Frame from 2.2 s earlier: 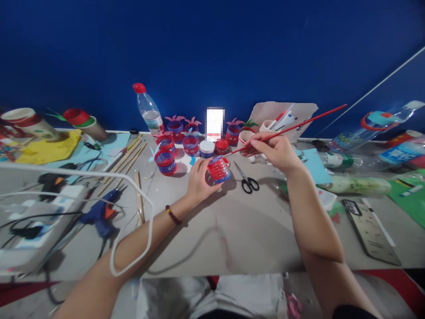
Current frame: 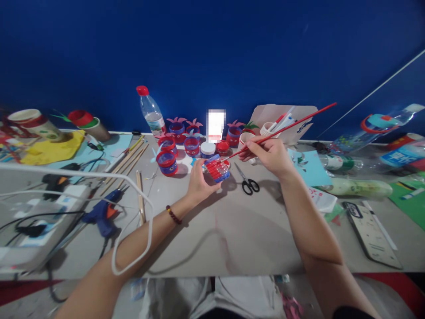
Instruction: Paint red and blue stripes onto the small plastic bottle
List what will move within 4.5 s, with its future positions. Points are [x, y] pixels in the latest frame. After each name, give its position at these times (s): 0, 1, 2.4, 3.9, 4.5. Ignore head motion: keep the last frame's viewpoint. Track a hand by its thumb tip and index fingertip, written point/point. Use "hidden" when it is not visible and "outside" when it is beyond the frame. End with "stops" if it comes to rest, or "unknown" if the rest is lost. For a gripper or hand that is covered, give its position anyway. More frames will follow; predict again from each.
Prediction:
long red paintbrush: [279, 132] [281, 129] [283, 133] [245, 125] [243, 129]
right hand: [245, 141]/[244, 150] [250, 135]/[249, 143] [243, 148]/[243, 157] [233, 130]/[230, 133] [231, 133]/[228, 136]

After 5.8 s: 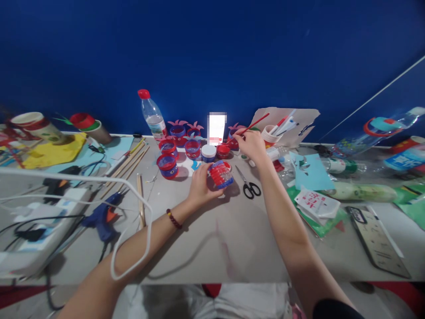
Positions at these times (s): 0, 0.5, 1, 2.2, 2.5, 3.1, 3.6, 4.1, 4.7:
long red paintbrush: [246, 129] [243, 131] [239, 133] [242, 132] [242, 130] [245, 129] [258, 121] [265, 124] [272, 133]
right hand: [235, 135]/[232, 137] [233, 136]/[231, 138] [229, 137]/[227, 139] [232, 136]/[230, 138] [231, 138]/[230, 140] [235, 135]/[233, 137] [238, 129]/[239, 135] [252, 120]/[252, 130] [247, 142]/[249, 145]

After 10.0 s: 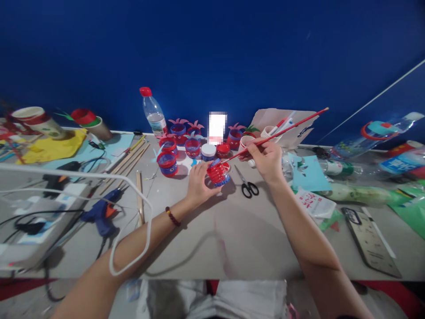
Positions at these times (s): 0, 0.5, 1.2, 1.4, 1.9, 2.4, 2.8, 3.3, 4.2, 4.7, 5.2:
long red paintbrush: [276, 135] [273, 137] [265, 140] [269, 139] [275, 137] [267, 138] [276, 134] [268, 138] [268, 137] [274, 134] [273, 136]
right hand: [245, 141]/[246, 146] [240, 144]/[242, 149] [233, 150]/[234, 154] [236, 147]/[238, 152] [243, 144]/[244, 148] [235, 149]/[237, 155] [244, 141]/[247, 146] [236, 148]/[238, 153] [237, 148]/[239, 153] [242, 142]/[246, 149] [241, 146]/[243, 150]

